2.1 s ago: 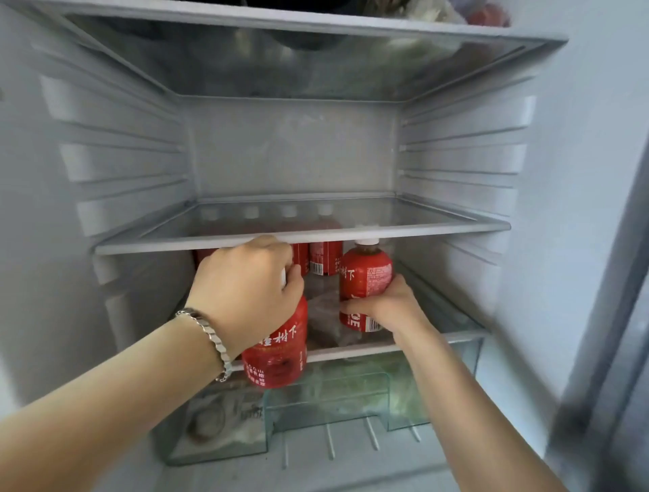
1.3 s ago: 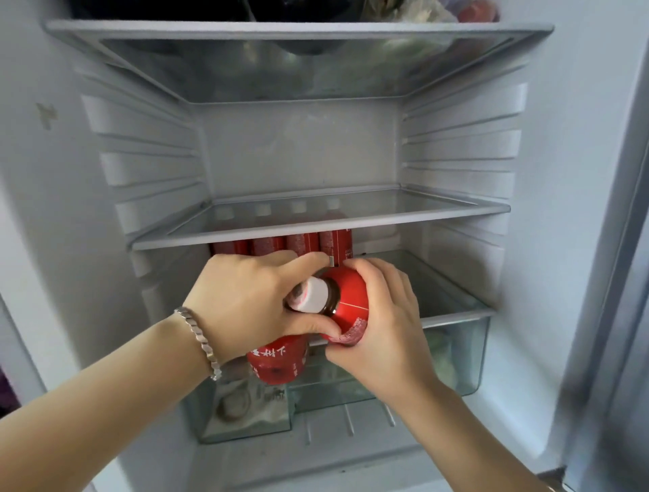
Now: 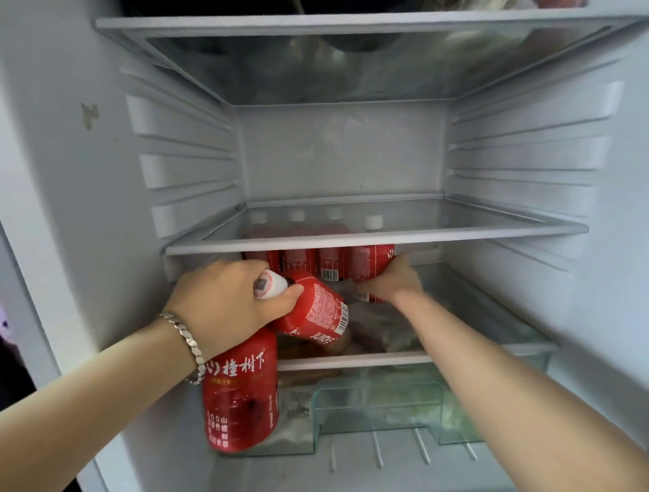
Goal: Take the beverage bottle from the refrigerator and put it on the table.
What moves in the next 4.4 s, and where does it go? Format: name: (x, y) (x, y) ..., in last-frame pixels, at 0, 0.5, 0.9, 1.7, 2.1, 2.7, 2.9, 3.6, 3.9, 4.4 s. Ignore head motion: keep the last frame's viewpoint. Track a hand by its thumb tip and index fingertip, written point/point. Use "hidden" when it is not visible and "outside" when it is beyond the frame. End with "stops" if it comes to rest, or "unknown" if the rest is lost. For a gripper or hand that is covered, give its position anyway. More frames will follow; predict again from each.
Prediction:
red juice bottle with white cap: (240, 380) (240, 385) (236, 387) (240, 388) outside hidden hidden hidden hidden hidden
red juice bottle with white cap: (308, 307) (308, 317) (304, 318) (306, 317) (263, 444) hidden hidden hidden hidden hidden
red juice bottle with white cap: (372, 264) (399, 309) (398, 308) (386, 338) (371, 432) hidden hidden hidden hidden hidden
left hand: (307, 282)/(262, 295) (312, 287)/(274, 293) (309, 291)/(272, 291) (318, 290)/(276, 293) (298, 368)/(237, 367) unknown
right hand: (350, 290)/(386, 265) (351, 304)/(400, 266) (383, 248)/(387, 257) (357, 274)/(383, 275) (290, 356)/(327, 342) unknown

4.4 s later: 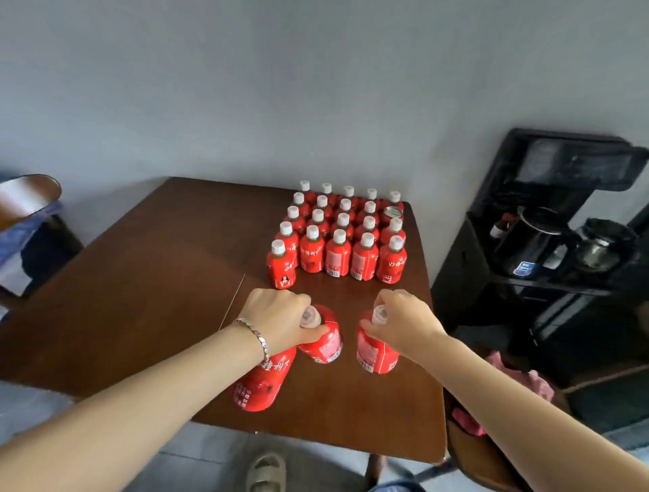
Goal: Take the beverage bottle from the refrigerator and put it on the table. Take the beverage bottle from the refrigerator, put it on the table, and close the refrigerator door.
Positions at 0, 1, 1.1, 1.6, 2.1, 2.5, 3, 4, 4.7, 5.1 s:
red juice bottle with white cap: (265, 376) (255, 300) (262, 295) (304, 285) (338, 277) (333, 278) (333, 278) hidden hidden hidden
red juice bottle with white cap: (320, 335) (294, 265) (300, 262) (360, 263) (361, 277) (361, 276) (361, 276) hidden hidden hidden
red juice bottle with white cap: (377, 344) (304, 258) (304, 258) (304, 258) (304, 258) (304, 258) (304, 258) hidden hidden hidden
left hand: (332, 322)/(303, 311) (297, 281)/(280, 274) (306, 271)/(289, 272) (350, 263)/(343, 247) (319, 289)/(337, 268) (307, 237)/(286, 220) (279, 241)/(260, 251) unknown
right hand: (358, 316)/(373, 304) (314, 272)/(309, 245) (307, 292)/(301, 257) (344, 275)/(365, 258) (339, 293)/(372, 286) (335, 286)/(343, 284) (341, 289)/(341, 283) unknown

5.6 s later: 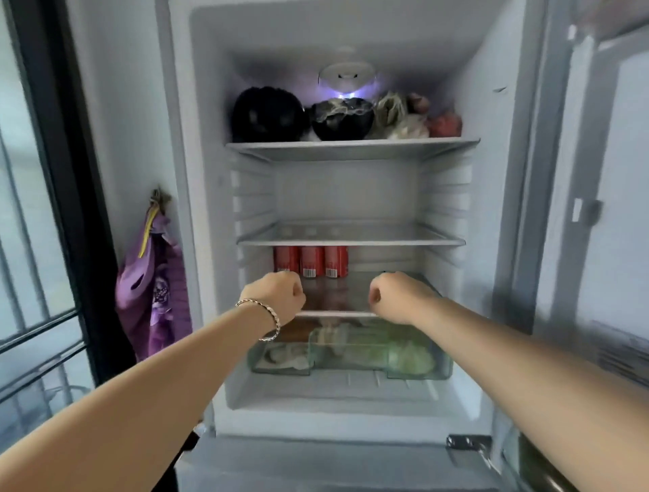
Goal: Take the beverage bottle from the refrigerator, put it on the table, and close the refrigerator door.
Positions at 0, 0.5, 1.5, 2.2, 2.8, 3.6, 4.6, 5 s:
red juice bottle with white cap: (336, 257) (336, 257) (339, 271) (279, 289) (271, 283) (273, 278) (257, 287) (248, 287)
red juice bottle with white cap: (311, 257) (311, 257) (311, 257) (311, 257) (313, 250) (323, 276) (299, 274) (288, 269)
left hand: (295, 287)/(300, 296) (307, 289)/(307, 287) (302, 278)/(300, 275) (292, 248)/(278, 256) (279, 246)/(268, 255) (304, 248)/(273, 261) (293, 254)/(277, 259) (291, 252)/(268, 259)
right hand: (376, 302)/(367, 306) (342, 277)/(348, 274) (322, 282)/(351, 270) (272, 313)/(273, 282) (296, 266)/(316, 261) (303, 298)/(325, 267) (289, 268)/(294, 274) (280, 265)/(286, 263)

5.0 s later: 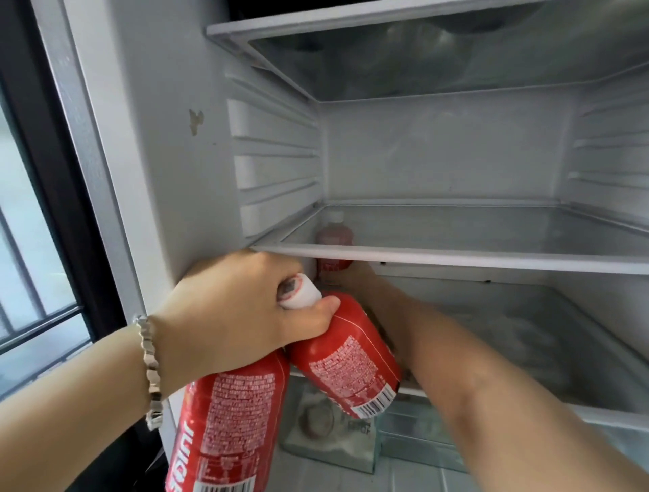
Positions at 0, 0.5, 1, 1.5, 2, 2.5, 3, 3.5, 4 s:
red juice bottle with white cap: (229, 421) (223, 438) (212, 483) outside hidden hidden hidden hidden hidden
red juice bottle with white cap: (342, 351) (339, 368) (332, 426) (316, 479) hidden hidden hidden hidden hidden
red juice bottle with white cap: (335, 246) (343, 273) (393, 336) (427, 386) hidden hidden hidden hidden hidden
left hand: (348, 303)/(293, 303) (347, 314)/(296, 310) (357, 363)/(295, 360) (361, 413)/(324, 373) unknown
right hand: (320, 273)/(329, 268) (312, 304)/(352, 272) (365, 283)/(378, 280) (395, 311)/(423, 308) unknown

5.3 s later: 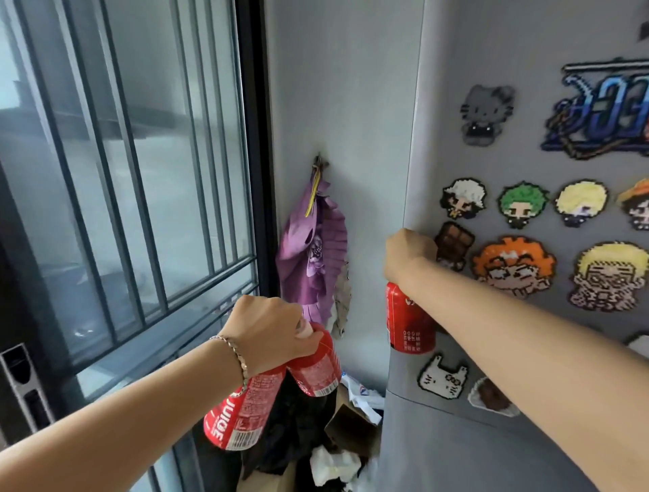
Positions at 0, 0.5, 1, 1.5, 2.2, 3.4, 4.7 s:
red juice bottle with white cap: (243, 404) (254, 378) outside hidden hidden hidden hidden
red juice bottle with white cap: (313, 360) (317, 341) (280, 438) outside hidden hidden hidden
red juice bottle with white cap: (411, 312) (404, 301) (382, 371) outside hidden hidden hidden
gray refrigerator door with shelves and magnets: (542, 203) (531, 204) (521, 218) hidden hidden hidden hidden
left hand: (326, 324)/(289, 326) (327, 310)/(295, 310) (291, 390)/(252, 389) unknown
right hand: (400, 256)/(396, 248) (401, 243)/(395, 237) (358, 317)/(365, 312) outside unknown

